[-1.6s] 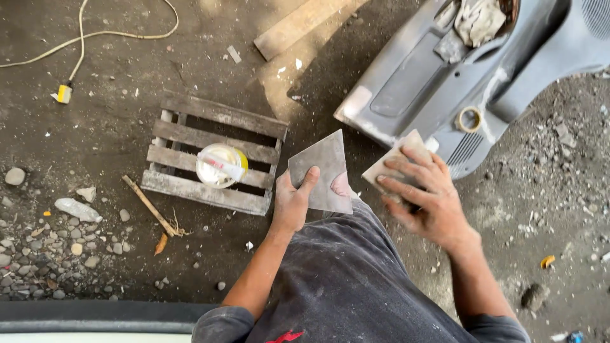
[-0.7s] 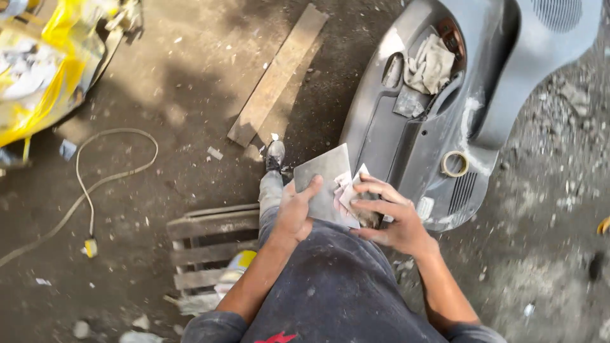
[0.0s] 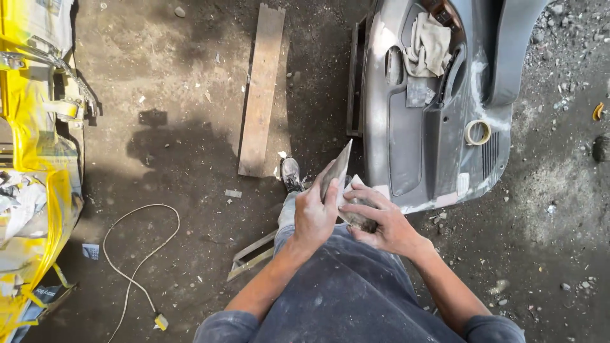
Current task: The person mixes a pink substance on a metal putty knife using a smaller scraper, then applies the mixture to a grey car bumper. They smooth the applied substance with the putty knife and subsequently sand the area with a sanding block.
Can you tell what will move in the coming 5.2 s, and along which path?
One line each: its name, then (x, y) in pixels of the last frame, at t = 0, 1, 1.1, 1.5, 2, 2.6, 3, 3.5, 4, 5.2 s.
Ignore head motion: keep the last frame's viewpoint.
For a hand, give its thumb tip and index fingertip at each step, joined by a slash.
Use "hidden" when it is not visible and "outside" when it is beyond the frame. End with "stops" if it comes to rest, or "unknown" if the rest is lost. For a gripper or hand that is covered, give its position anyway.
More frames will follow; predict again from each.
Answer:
wide metal putty knife with pink filler: (335, 174) (375, 21) outside outside outside outside outside outside stops
smaller metal scraper: (356, 203) (450, 3) outside outside outside outside (380, 28) (387, 49) (386, 29) (392, 45)
left hand: (336, 180)/(333, 162) (375, 6)/(373, 11) outside outside outside outside outside outside stops
right hand: (355, 230)/(344, 207) (426, 51)/(423, 15) (444, 10)/outside outside outside outside (380, 16)/(379, 30) (388, 32)/(389, 45) (387, 13)/(393, 27) (397, 28)/(397, 47)

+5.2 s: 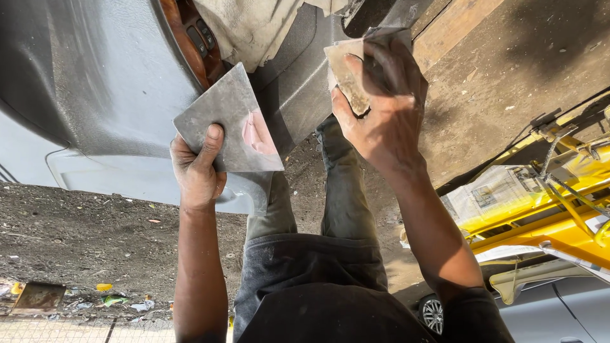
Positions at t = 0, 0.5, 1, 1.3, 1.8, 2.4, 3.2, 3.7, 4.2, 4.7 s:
wide metal putty knife with pink filler: (231, 126) (231, 122) (228, 126) (229, 126) (225, 128) (225, 127) (334, 152) (309, 153) (252, 129) (250, 126)
smaller metal scraper: (362, 69) (355, 118) (383, 60) (391, 90) (394, 45) (394, 46) (372, 172) (356, 163) (371, 89) (377, 88)
left hand: (214, 131)/(214, 122) (214, 128)/(216, 130) (212, 131)/(210, 124) (212, 130)/(212, 130) (210, 130)/(211, 126) (209, 132)/(212, 134) (323, 154)/(325, 144) (304, 151)/(304, 147) (239, 132)/(240, 129) (239, 129)/(236, 123)
right hand: (333, 98)/(347, 55) (337, 146)/(344, 119) (361, 96)/(374, 63) (369, 121)/(379, 90) (379, 85)/(381, 57) (377, 87)/(382, 56) (368, 225)/(377, 205) (357, 209)/(345, 193) (351, 125)/(352, 108) (355, 128)/(356, 109)

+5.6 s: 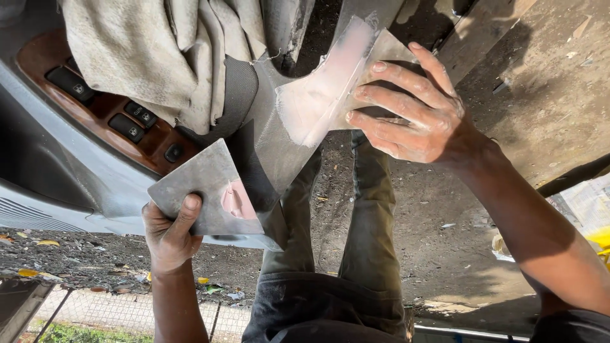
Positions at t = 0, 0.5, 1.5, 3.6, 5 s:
wide metal putty knife with pink filler: (207, 192) (207, 193) (300, 271) (201, 206) (200, 198)
smaller metal scraper: (376, 84) (378, 77) (354, 259) (367, 135) (367, 176)
left hand: (193, 200)/(193, 187) (193, 198)/(193, 187) (280, 270)/(286, 257) (187, 236)/(177, 205) (180, 224)/(177, 213)
right hand: (365, 133)/(352, 121) (366, 130)/(349, 113) (366, 303)/(351, 291) (404, 110)/(355, 99) (437, 169)/(378, 124)

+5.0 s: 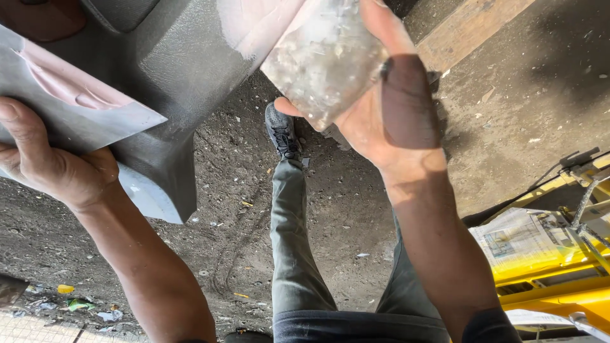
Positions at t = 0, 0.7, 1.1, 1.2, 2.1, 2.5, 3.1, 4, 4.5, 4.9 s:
wide metal putty knife with pink filler: (67, 95) (66, 99) (48, 75) (42, 70) (341, 303) (145, 155) (124, 109) (131, 113) (129, 115) (125, 116)
smaller metal scraper: (324, 62) (318, 55) (297, 39) (321, 52) (406, 340) (354, 238) (295, 102) (283, 108) (321, 105) (302, 89)
left hand: (10, 117)/(13, 104) (13, 115)/(28, 97) (22, 103)/(23, 84) (12, 101)/(20, 84) (336, 298)/(336, 287) (123, 145)/(130, 126) (96, 95)/(100, 80) (102, 103)/(109, 91) (102, 103)/(105, 89) (102, 103)/(100, 96)
right hand: (423, 40)/outside (394, 65)/outside outside (400, 10)/(323, 16) outside (350, 264)/(338, 224) (297, 109)/(303, 84) (280, 124)/(291, 92) (310, 127)/(332, 77) (295, 107)/(321, 57)

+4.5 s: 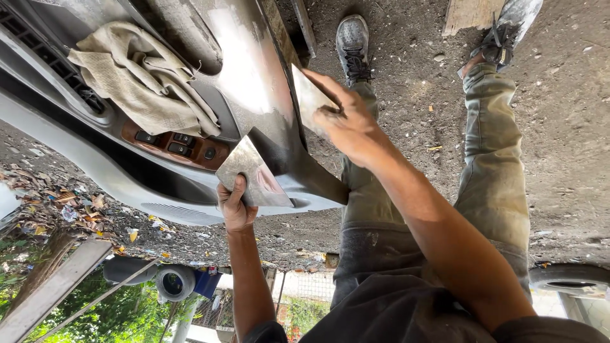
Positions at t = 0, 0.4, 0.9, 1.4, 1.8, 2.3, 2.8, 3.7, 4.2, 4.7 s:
wide metal putty knife with pink filler: (252, 175) (253, 176) (253, 177) (254, 175) (255, 175) (255, 177) (352, 197) hidden outside hidden
smaller metal scraper: (312, 99) (297, 99) (282, 123) (304, 98) (286, 108) (328, 135) (400, 205) hidden hidden hidden
left hand: (239, 179)/(238, 172) (241, 178)/(240, 175) (241, 178)/(242, 175) (242, 179)/(244, 177) (244, 179)/(244, 174) (242, 180)/(245, 177) (337, 194)/(341, 183) unknown
right hand: (315, 118)/(303, 76) (302, 113)/(292, 69) (297, 142)/(277, 96) (305, 112)/(292, 72) (287, 127)/(284, 78) (335, 159)/(326, 111) (410, 239)/(384, 234) unknown

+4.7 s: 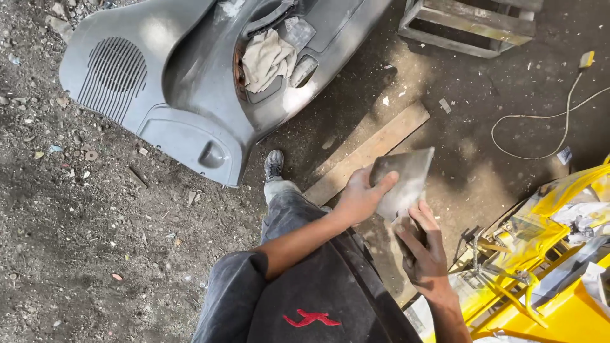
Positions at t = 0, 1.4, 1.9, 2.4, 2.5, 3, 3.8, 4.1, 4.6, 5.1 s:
wide metal putty knife with pink filler: (401, 181) outside outside outside outside outside outside outside outside outside
smaller metal scraper: (412, 229) outside outside outside outside outside outside outside outside outside
left hand: (396, 177)/(397, 170) outside outside outside outside outside outside outside outside outside
right hand: (395, 235)/(395, 223) outside outside/(412, 2) outside outside outside outside outside outside outside

